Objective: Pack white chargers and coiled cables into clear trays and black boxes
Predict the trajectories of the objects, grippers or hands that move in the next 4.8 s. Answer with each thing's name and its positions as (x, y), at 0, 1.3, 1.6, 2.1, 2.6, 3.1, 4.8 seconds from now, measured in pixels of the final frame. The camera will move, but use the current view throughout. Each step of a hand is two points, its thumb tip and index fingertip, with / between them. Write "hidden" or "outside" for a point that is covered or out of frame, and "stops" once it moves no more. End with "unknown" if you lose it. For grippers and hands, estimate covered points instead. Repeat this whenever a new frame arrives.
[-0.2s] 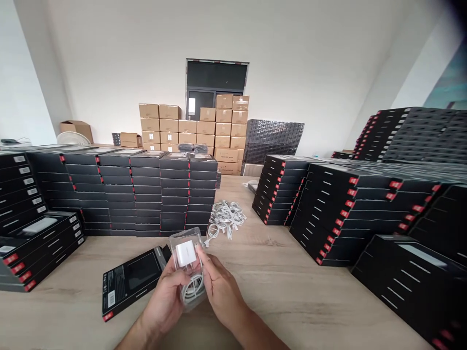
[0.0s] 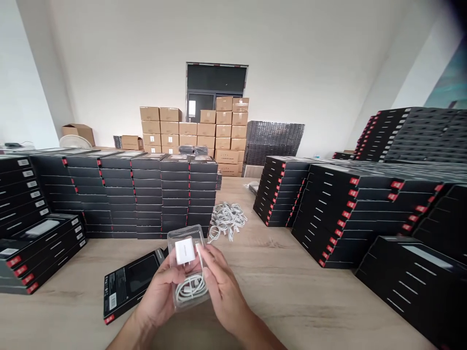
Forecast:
black window box: (133, 282) (159, 270) (165, 271) (209, 277) (214, 274) (212, 280) (119, 238)
clear tray with white charger: (188, 265) (214, 244) (202, 253) (218, 252) (211, 274) (209, 281) (122, 233)
coiled white cable: (191, 288) (198, 247) (187, 261) hidden hidden hidden hidden
left hand: (188, 280)/(193, 245) (179, 276)/(185, 235) (183, 280)/(190, 236) (216, 302)/(197, 238) (201, 267)/(195, 245) (193, 267)/(194, 257) (115, 263)/(118, 224)
right hand: (210, 265)/(204, 242) (228, 250)/(237, 233) (230, 250)/(222, 234) (235, 256)/(228, 240) (233, 253)/(232, 247) (226, 265)/(222, 260) (217, 259)/(214, 250)

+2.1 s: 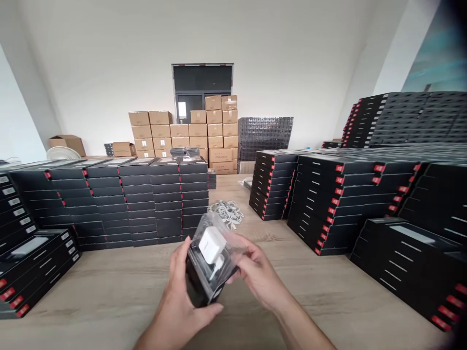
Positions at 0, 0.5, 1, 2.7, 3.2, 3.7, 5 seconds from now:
black window box: (204, 279) (208, 276) (205, 282) (109, 249) (16, 245) hidden (36, 238)
clear tray with white charger: (212, 253) (207, 275) (204, 283) (113, 243) hidden hidden hidden
black window box: (417, 239) (417, 239) (417, 239) hidden hidden hidden (202, 282)
left hand: (214, 303)/(191, 240) (197, 269)/(189, 248) (188, 271)/(188, 260) (108, 275)/(108, 234) (10, 276)/(40, 241) unknown
right hand: (228, 254)/(222, 240) (227, 252)/(227, 246) (221, 265)/(216, 260) (214, 259)/(211, 251) (214, 259)/(207, 260) (214, 259)/(207, 261) (220, 308)/(210, 275)

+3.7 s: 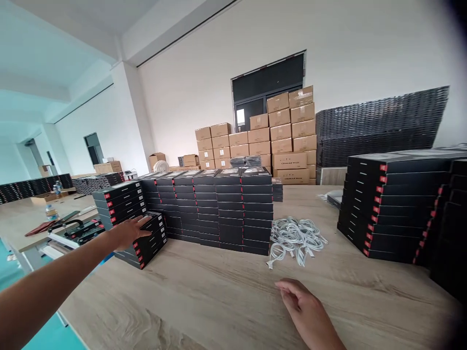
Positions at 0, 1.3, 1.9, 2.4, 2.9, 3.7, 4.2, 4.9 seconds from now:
black window box: hidden (270, 300) (245, 272) (245, 293) (241, 291) (202, 289) stops
clear tray with white charger: hidden (269, 288) hidden hidden (274, 297) (285, 333) outside outside
coiled white cable: hidden hidden hidden hidden hidden hidden (306, 263) (272, 285)
right hand: (283, 287)/(274, 286) (293, 344)/(279, 299) (256, 306)/(253, 287) (281, 316)/(267, 284) (283, 300)/(269, 298) (303, 282)/(307, 290) (306, 261)/(304, 272) (287, 275)/(284, 276)

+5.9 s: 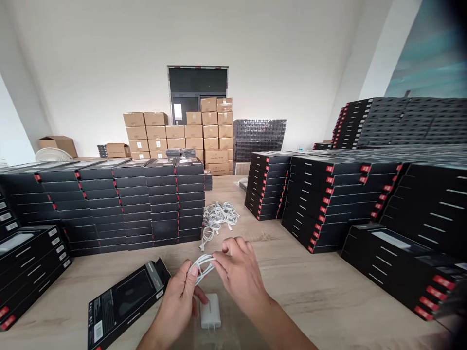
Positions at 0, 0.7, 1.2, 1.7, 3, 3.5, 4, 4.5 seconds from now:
clear tray with white charger: (211, 318) (211, 318) (211, 318) (211, 318) (196, 250) (198, 255) (177, 262) (181, 265)
coiled white cable: (202, 267) (201, 269) (203, 266) (243, 273) (205, 269) (205, 280) (189, 279) (193, 281)
left hand: (200, 265)/(207, 275) (206, 277)/(207, 283) (205, 265)/(211, 274) (201, 341)/(189, 329) (192, 260)/(191, 250) (201, 265)/(197, 257) (184, 262)/(180, 243) (188, 264)/(185, 243)
right hand: (215, 258)/(216, 264) (208, 257)/(208, 273) (214, 252)/(215, 247) (249, 231)/(246, 252) (214, 256)/(206, 251) (209, 262)/(209, 265) (213, 253)/(203, 257) (210, 258)/(214, 263)

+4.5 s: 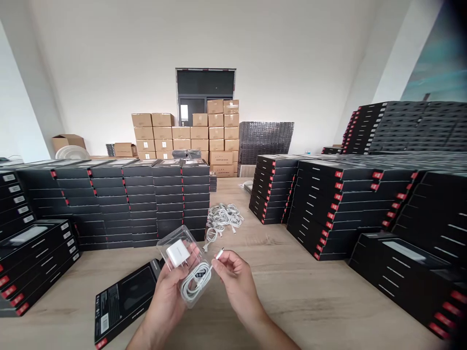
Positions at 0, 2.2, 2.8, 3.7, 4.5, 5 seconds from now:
clear tray with white charger: (185, 264) (193, 271) (193, 275) (190, 275) (189, 277) (201, 299)
coiled white cable: (196, 281) (199, 293) (199, 296) (195, 297) (194, 301) (199, 328)
left hand: (191, 264)/(188, 243) (198, 277)/(196, 255) (197, 281)/(196, 251) (192, 285)/(196, 254) (192, 277)/(193, 243) (192, 283)/(188, 246)
right hand: (212, 259)/(217, 265) (212, 275)/(199, 251) (209, 269)/(197, 251) (209, 271)/(197, 251) (202, 290)/(195, 258) (214, 263)/(209, 255)

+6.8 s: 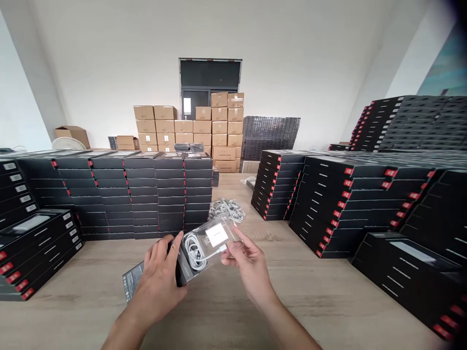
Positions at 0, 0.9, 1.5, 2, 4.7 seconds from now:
black window box: (155, 276) (211, 282) (206, 270) (210, 277) (35, 216)
clear tray with white charger: (209, 242) (217, 247) (206, 268) (207, 276) hidden
coiled white cable: (194, 251) (216, 274) hidden hidden hidden
left hand: (179, 274)/(183, 232) (216, 295)/(189, 236) (191, 262)/(190, 243) (188, 263)/(187, 251) (154, 269)/(162, 248)
right hand: (229, 239)/(231, 225) (235, 238)/(227, 230) (227, 249)/(225, 249) (224, 256)/(222, 253) (213, 270)/(200, 263)

